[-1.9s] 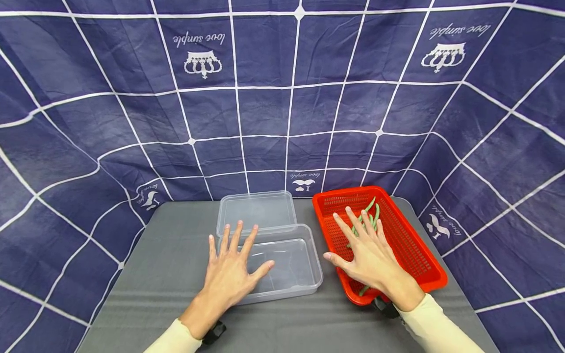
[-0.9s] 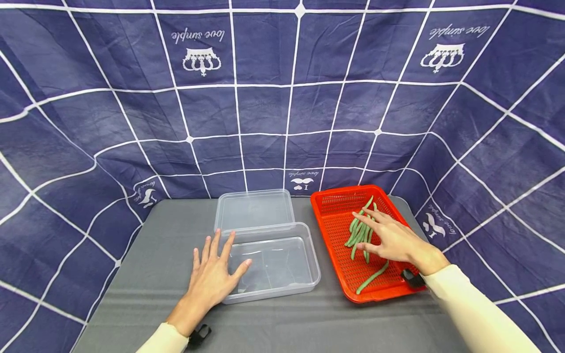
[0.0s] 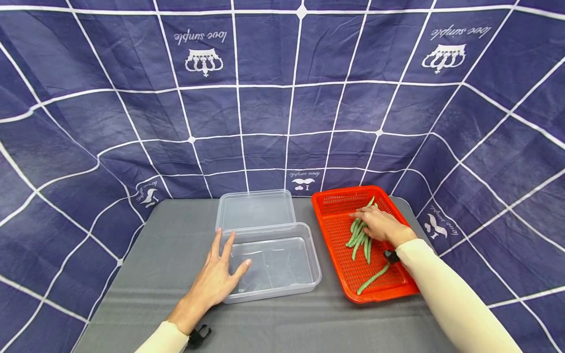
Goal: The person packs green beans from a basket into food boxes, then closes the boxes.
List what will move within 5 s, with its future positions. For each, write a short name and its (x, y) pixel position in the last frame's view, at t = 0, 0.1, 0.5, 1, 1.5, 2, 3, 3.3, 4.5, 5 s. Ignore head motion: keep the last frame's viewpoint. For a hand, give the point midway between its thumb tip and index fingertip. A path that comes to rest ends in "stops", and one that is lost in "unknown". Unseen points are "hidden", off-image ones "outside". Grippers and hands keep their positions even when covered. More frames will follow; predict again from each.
green bean: (359, 217) (359, 217) (358, 217) (359, 218) (361, 216) (361, 216) (357, 211) (351, 209) (303, 216) (288, 225)
right hand: (357, 225) (357, 224) (358, 224) (358, 219) (363, 221) (363, 221) (355, 212) (349, 210) (299, 219) (282, 228)

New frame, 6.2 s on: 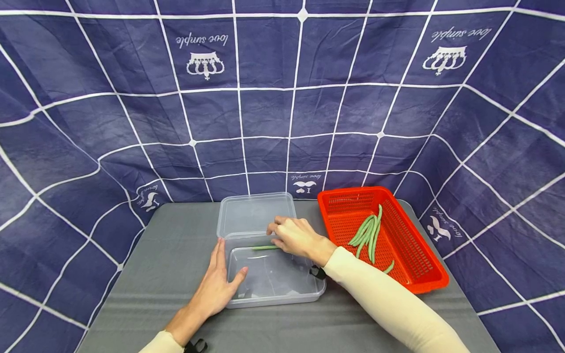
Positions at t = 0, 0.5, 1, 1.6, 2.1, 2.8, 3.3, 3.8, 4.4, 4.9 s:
right hand: (266, 240) (279, 234) (304, 228) (339, 223) (357, 236) (361, 244) (361, 246) (361, 244) (359, 238) (356, 231)

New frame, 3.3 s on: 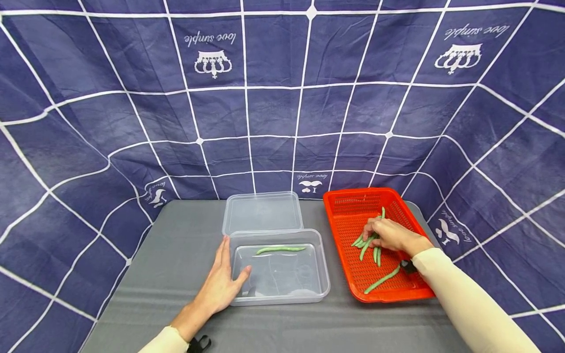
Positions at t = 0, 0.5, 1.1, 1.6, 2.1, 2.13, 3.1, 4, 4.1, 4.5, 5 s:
green bean: (370, 239) (372, 239) (372, 235) (368, 229) (358, 226) (357, 226) (329, 227) (304, 227) (302, 228) (293, 232) (281, 237)
right hand: (367, 248) (367, 246) (365, 239) (362, 233) (354, 230) (353, 230) (330, 234) (305, 235) (301, 236) (289, 235) (276, 241)

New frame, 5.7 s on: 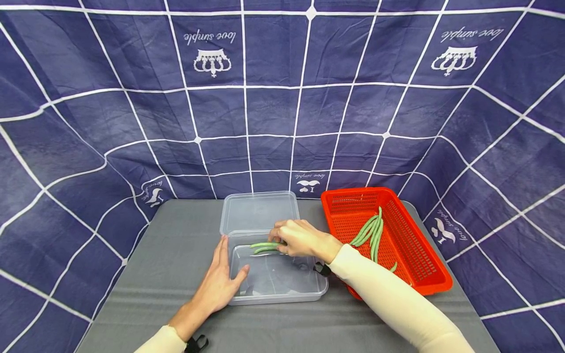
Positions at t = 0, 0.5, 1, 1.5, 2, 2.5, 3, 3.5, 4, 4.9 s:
green bean: (275, 244) (275, 247) (276, 258) stops
right hand: (270, 249) (271, 248) (273, 244) (283, 238) (309, 229) (341, 223) (355, 226) (364, 234) (371, 244) (368, 245)

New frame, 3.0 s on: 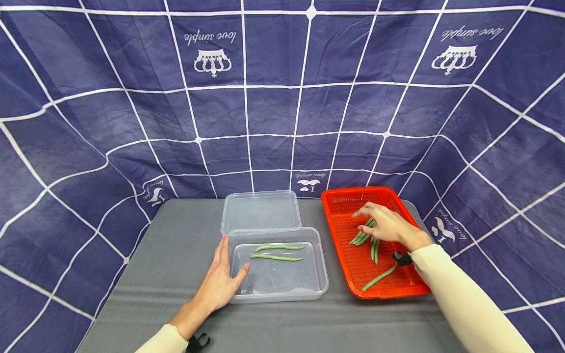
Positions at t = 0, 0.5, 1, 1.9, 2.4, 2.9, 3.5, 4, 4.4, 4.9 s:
green bean: (376, 244) (376, 244) (376, 240) (373, 237) (372, 238) (370, 236) (366, 231) (363, 228) (357, 227) (344, 228)
right hand: (356, 225) (364, 233) (371, 244) (368, 244) (366, 243) (365, 239) (363, 234) (362, 230) (356, 230) (342, 233)

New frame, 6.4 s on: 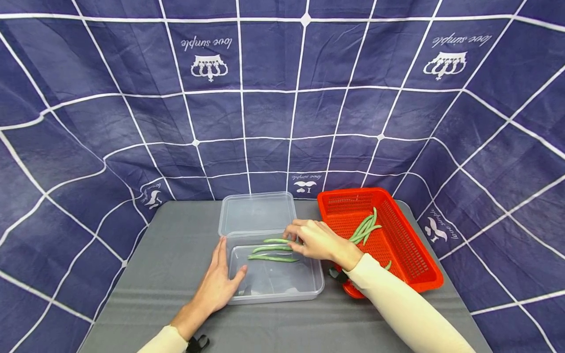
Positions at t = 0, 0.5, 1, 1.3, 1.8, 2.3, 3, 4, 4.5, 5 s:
green bean: (288, 241) (279, 241) (278, 243) (277, 243) (279, 255) stops
right hand: (284, 246) (275, 246) (272, 246) (271, 246) (272, 245) (289, 236) (321, 225) (355, 233) (358, 237) (360, 240)

